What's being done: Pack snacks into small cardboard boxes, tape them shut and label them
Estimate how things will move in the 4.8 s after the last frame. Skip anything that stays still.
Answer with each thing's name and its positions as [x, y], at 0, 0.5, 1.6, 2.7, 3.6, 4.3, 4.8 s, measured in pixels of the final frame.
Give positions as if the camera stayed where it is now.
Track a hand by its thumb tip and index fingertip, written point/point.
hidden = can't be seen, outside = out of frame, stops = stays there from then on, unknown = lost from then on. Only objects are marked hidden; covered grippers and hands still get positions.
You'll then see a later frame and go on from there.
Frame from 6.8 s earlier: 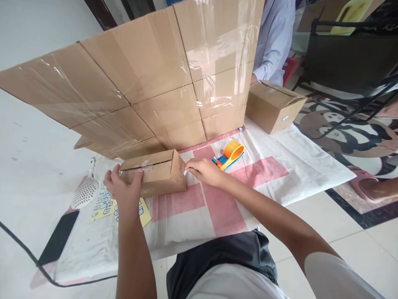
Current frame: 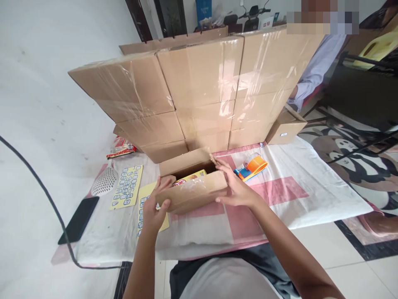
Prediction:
orange and blue tape dispenser: [251, 169] [251, 169] [283, 186] [279, 181] [265, 169] stops
left hand: [171, 198]/[169, 182] [172, 189]/[173, 174] [261, 204]/[262, 205] [249, 209]/[238, 205] [213, 201]/[196, 198] [204, 197]/[203, 182] [152, 202]/[135, 202]
right hand: [215, 203]/[215, 167] [218, 182]/[212, 168] [282, 197]/[280, 202] [294, 175]/[281, 180] [224, 193]/[224, 199] [199, 173]/[200, 168] [238, 179]/[241, 180]

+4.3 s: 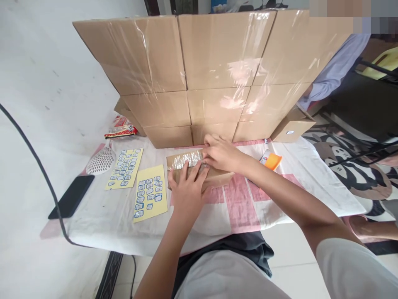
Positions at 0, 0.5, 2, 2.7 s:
yellow sheet of blue-edged labels: [150, 194] [149, 190] [153, 218] [151, 213]
left hand: [207, 183]/[208, 168] [152, 185]/[133, 182] [136, 219]/[138, 218] [173, 227]/[182, 223]
right hand: [203, 159]/[205, 154] [244, 168]/[247, 169] [153, 213]/[155, 220] [178, 216]/[187, 230]

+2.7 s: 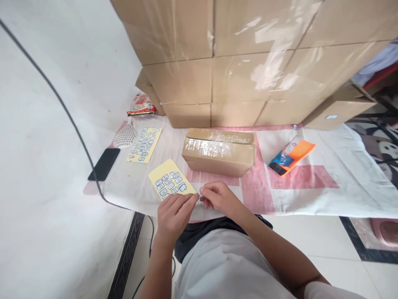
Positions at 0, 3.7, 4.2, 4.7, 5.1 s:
small cardboard box: [149, 90] hidden hidden [210, 144] [204, 141]
red and white snack bag: [142, 105] [142, 105] [105, 87] [215, 130] [214, 133]
left hand: [191, 200]/[200, 197] [171, 124]/[171, 117] [100, 96]/[112, 95] [190, 124]/[191, 129] [192, 137]/[194, 134]

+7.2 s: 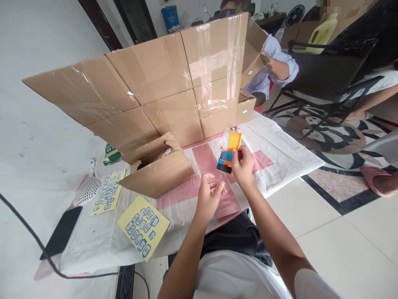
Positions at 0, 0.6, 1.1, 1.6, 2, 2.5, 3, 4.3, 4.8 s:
small cardboard box: [158, 167] [158, 167] [158, 167] [159, 162] [165, 160] [162, 161] [160, 158] [166, 161] [164, 162]
orange and blue tape dispenser: [229, 150] [220, 155] stops
left hand: [223, 181]/[218, 179] [193, 179]/[187, 184] [156, 179]/[146, 178] [171, 162]/[150, 139] [174, 163]/[161, 147] [173, 164]/[155, 142] [171, 155]/[159, 140] [182, 158]/[170, 145] [178, 158]/[168, 149]
right hand: [234, 149]/[234, 155] [222, 154]/[231, 148] [167, 159]/[168, 163] [161, 144]/[162, 148] [159, 135]/[162, 139] [157, 141]/[160, 145] [169, 132]/[178, 129] [176, 126]/[179, 131] [166, 139]/[171, 144]

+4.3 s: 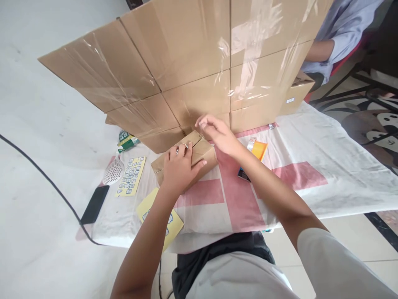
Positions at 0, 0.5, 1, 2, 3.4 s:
small cardboard box: [185, 160] [183, 161] [181, 162] [179, 171] [179, 171]
yellow sheet of blue-edged labels: [162, 218] [162, 218] [162, 218] [155, 240] [153, 224]
left hand: [204, 161]/[191, 143] [199, 160]/[189, 148] [196, 164]/[193, 151] [163, 255]/[160, 240] [173, 241]/[159, 244]
right hand: [202, 124]/[204, 131] [188, 139]/[193, 145] [188, 146]/[189, 145] [169, 241]/[170, 238] [172, 235]/[171, 236]

